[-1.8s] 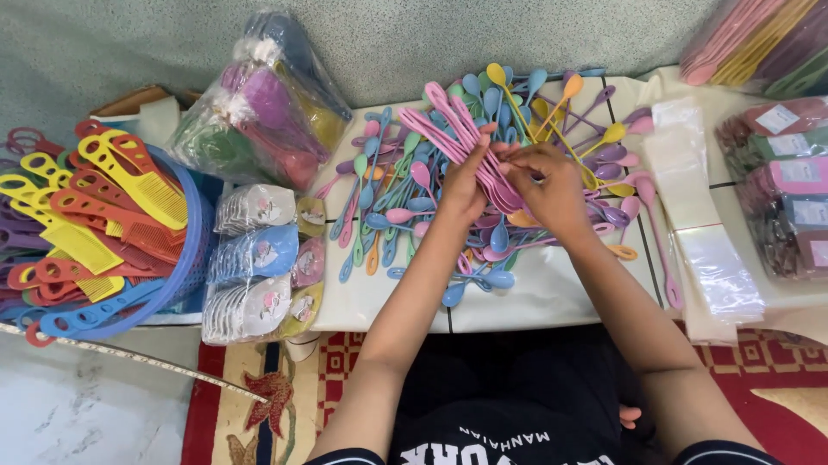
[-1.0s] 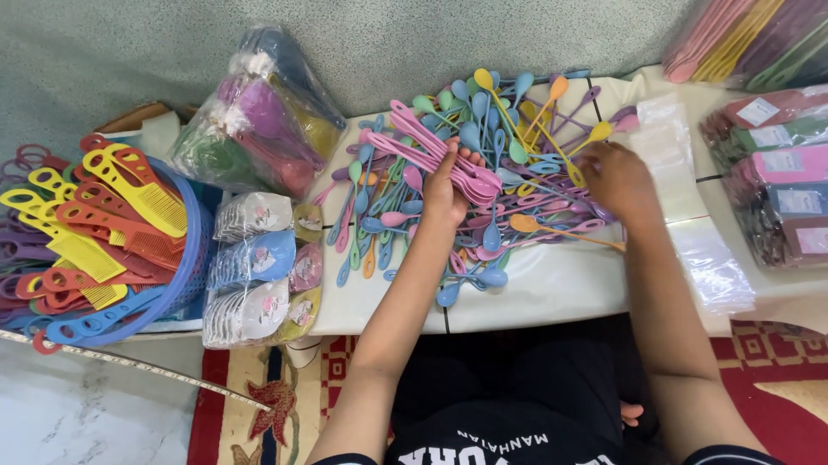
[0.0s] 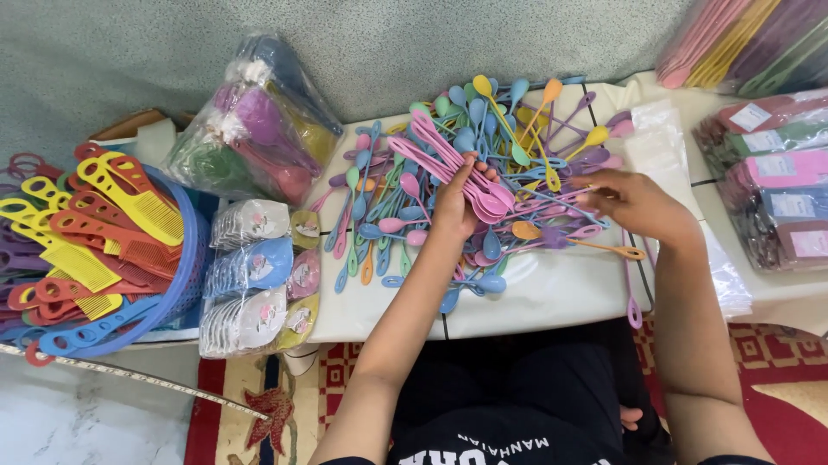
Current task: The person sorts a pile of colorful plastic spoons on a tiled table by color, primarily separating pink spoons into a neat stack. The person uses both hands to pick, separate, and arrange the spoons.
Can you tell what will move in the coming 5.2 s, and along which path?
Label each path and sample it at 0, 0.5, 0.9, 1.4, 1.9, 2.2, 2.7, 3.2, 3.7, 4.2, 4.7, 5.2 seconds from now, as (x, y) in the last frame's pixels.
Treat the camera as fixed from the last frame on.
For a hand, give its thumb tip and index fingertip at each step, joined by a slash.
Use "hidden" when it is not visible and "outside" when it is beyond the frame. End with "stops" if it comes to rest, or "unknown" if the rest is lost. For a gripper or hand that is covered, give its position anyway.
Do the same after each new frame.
bundle of pink spoons: (455, 168) (456, 170) (452, 174) (471, 182) (440, 165) (437, 169) (432, 172) (427, 172) (434, 169) (507, 177) (555, 136) (552, 151)
pair of pink spoons: (626, 258) (631, 237) (637, 208) (600, 138) (457, 183) hidden hidden hidden hidden hidden hidden hidden
left hand: (472, 159)/(473, 156) (478, 166)/(480, 156) (471, 168)/(474, 159) (488, 170)/(499, 173) (452, 149)/(464, 153) (449, 157)/(457, 156) (443, 159)/(450, 160) (437, 157)/(445, 157) (447, 155)/(453, 155) (533, 192)/(531, 180) (470, 100)/(471, 122) (424, 116)/(423, 123)
right hand: (585, 202)/(570, 185) (619, 210)/(624, 188) (632, 174)/(630, 179) (605, 145)/(608, 150) (487, 207)/(469, 193) (584, 87)/(590, 73) (573, 69)/(625, 53) (650, 40)/(576, 60) (576, 103)/(571, 107) (482, 178)/(490, 182) (553, 115)/(543, 115) (540, 134)/(537, 127)

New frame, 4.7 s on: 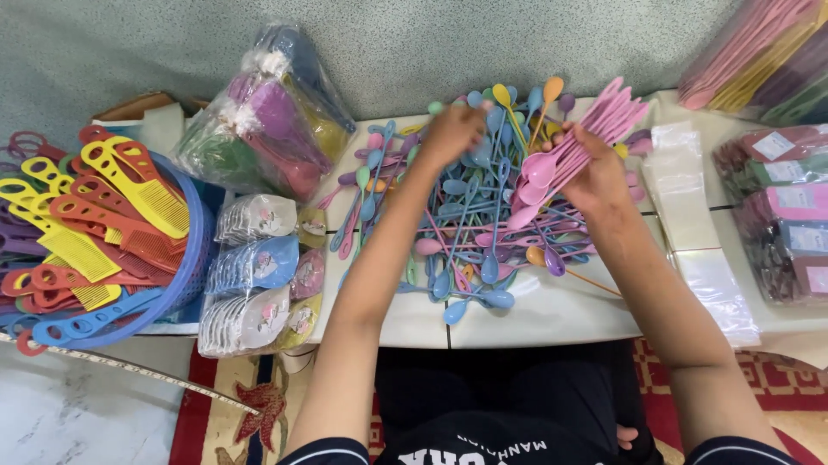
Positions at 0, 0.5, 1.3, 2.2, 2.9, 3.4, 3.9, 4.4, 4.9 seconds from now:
bundle of pink spoons: (573, 149) (568, 163) (535, 172) (553, 164) stops
small bunch of pink spoons: hidden hidden hidden (371, 151) (371, 151) (371, 151) (369, 150) (362, 147) (360, 134)
left hand: (489, 104)/(488, 127) (438, 117)/(437, 123) (527, 176)/(533, 173) (368, 147)/(367, 138) (354, 178)/(352, 171) (364, 172)/(364, 175) (365, 186)/(347, 166) (371, 171)/(357, 161) (354, 158)/(351, 149)
right hand: (574, 127)/(563, 126) (558, 144)/(555, 138) (526, 127)/(507, 141) (538, 141)/(533, 144) stops

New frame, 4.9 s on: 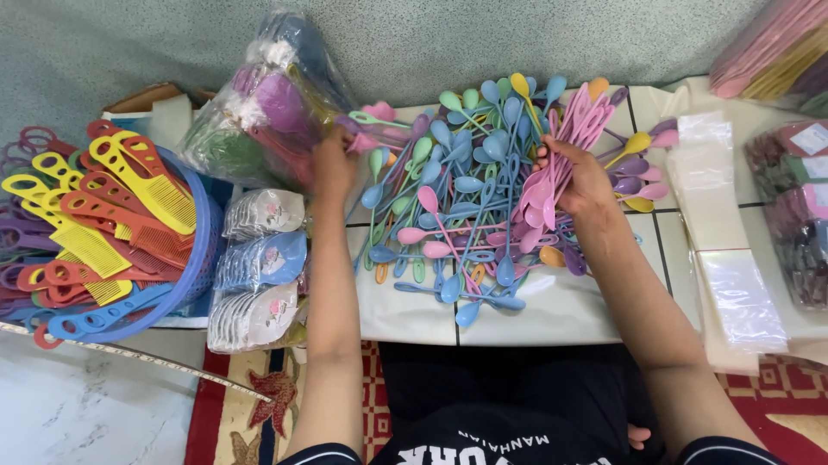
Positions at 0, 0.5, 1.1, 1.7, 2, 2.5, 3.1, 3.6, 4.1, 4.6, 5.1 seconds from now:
bundle of pink spoons: (563, 158) (563, 157) (566, 157) (579, 157) (566, 166) (573, 162) (634, 160) (625, 159) (621, 166) (615, 168) (621, 164)
small bunch of pink spoons: (362, 129) (295, 63) (495, 124) (553, 131) (567, 180) hidden hidden hidden hidden hidden hidden
left hand: (357, 152)/(354, 143) (291, 90)/(289, 88) (490, 144)/(485, 140) (505, 127)/(531, 121) (550, 170)/(575, 173) (531, 146)/(549, 125) (465, 169)/(480, 157) (441, 125)/(452, 123) (410, 148)/(404, 136) (409, 140)/(415, 130) (416, 144)/(425, 133)
right hand: (545, 139)/(540, 141) (545, 138)/(547, 140) (561, 129)/(553, 141) (589, 120)/(565, 133) (590, 115)/(541, 134) (562, 126)/(553, 130) (625, 132)/(646, 128) (612, 135)/(612, 133) (611, 141)/(604, 145) (604, 144)/(595, 150) (608, 142)/(607, 144)

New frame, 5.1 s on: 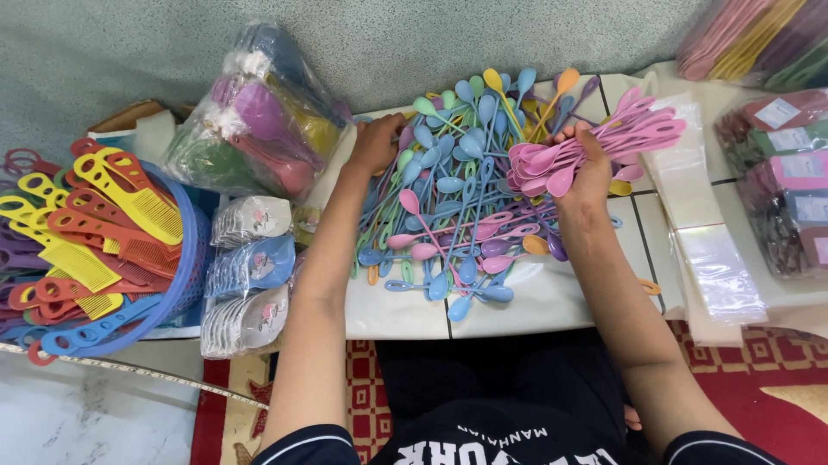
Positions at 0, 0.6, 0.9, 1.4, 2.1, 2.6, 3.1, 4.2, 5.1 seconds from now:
bundle of pink spoons: (593, 145) (585, 144) (577, 132) (557, 117) (584, 120) (601, 119) stops
few pink spoons: hidden (364, 63) (452, 66) (562, 88) hidden hidden hidden hidden hidden
green spoon: hidden (345, 76) (426, 71) (521, 105) (428, 101) (438, 117) stops
blue spoon: hidden hidden hidden hidden hidden hidden hidden (482, 353) (376, 125)
left hand: (398, 141)/(405, 130) (348, 64)/(351, 54) (406, 83)/(424, 65) (515, 129)/(520, 110) (435, 105)/(446, 122) (348, 185)/(346, 187) (414, 213)/(418, 208) (475, 382)/(499, 357) (419, 191)/(424, 178)
right hand: (578, 125)/(577, 126) (567, 127)/(569, 129) (546, 123)/(555, 119) (535, 103)/(533, 137) (574, 94)/(563, 98) (598, 96)/(596, 101) (592, 104)/(594, 111) (592, 99)/(590, 101) (597, 100)/(589, 105)

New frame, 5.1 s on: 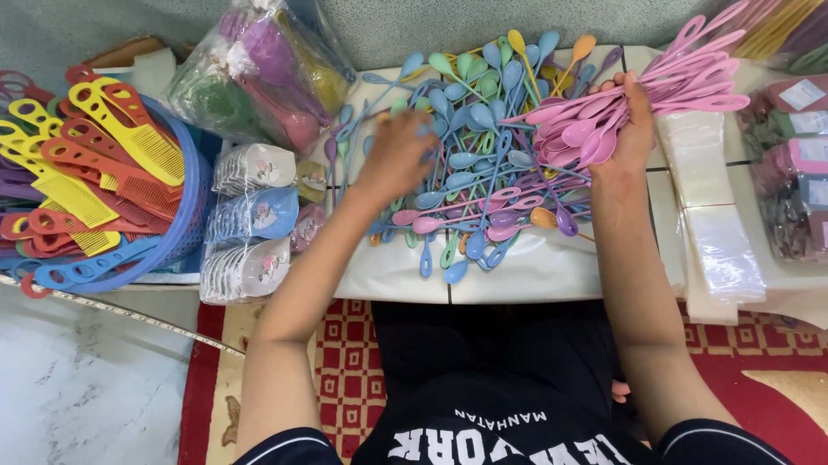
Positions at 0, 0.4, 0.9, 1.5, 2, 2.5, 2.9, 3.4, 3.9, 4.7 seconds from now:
bundle of pink spoons: (627, 101) (622, 101) (617, 102) (623, 104) (622, 104) (584, 123) (618, 102) (630, 95) (538, 83) (535, 91)
few pink spoons: hidden hidden hidden hidden (475, 183) (470, 173) (477, 136) (409, 74) (483, 96) (509, 97)
green spoon: hidden hidden hidden hidden hidden hidden (445, 158) (374, 66) (482, 34) (479, 114)
left hand: (433, 162)/(439, 149) (455, 171)/(452, 167) (453, 226)/(463, 195) (439, 163)/(452, 162) (419, 158)/(445, 129) (459, 167)/(465, 164) (448, 145)/(450, 138) (417, 55)/(426, 36) (497, 45)/(511, 56) (523, 59)/(518, 46)
right hand: (631, 76)/(621, 82) (620, 77)/(616, 81) (615, 81)/(612, 84) (624, 77)/(620, 82) (624, 81)/(617, 85) (575, 97)/(566, 102) (614, 78)/(612, 80) (629, 74)/(623, 76) (492, 88)/(512, 48) (516, 94)/(511, 75)

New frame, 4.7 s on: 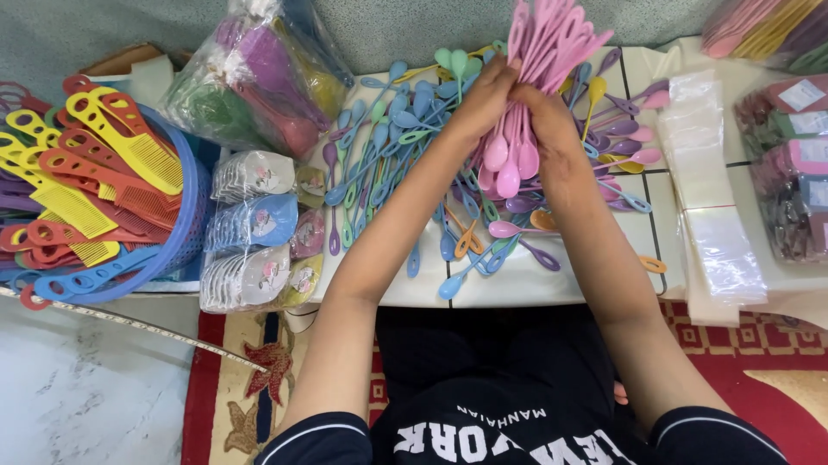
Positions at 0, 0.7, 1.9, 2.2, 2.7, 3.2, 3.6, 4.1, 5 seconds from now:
bundle of pink spoons: (530, 90) (588, 82) (793, 102) (814, 118) (793, 116) (744, 95) (675, 90) (625, 89) (731, 75)
handful of pink, purple and yellow spoons: hidden hidden (630, 138) (634, 137) (623, 106) (533, 44) (547, 40) (542, 96) (471, 85)
left hand: (517, 58)/(513, 46) (488, 100)/(493, 85) (632, 179)/(625, 127) (644, 173)/(625, 126) (605, 121)/(610, 119) outside (527, 65)/(548, 37) (516, 117)/(529, 100) (498, 57)/outside
right hand: (511, 94)/(506, 74) (567, 70)/(569, 70) (787, 82)/(792, 76) (799, 98)/(800, 101) (774, 101)/(776, 102) (715, 81)/(714, 80) (638, 89)/(640, 88) (574, 94)/(580, 72) (726, 42)/(741, 41)

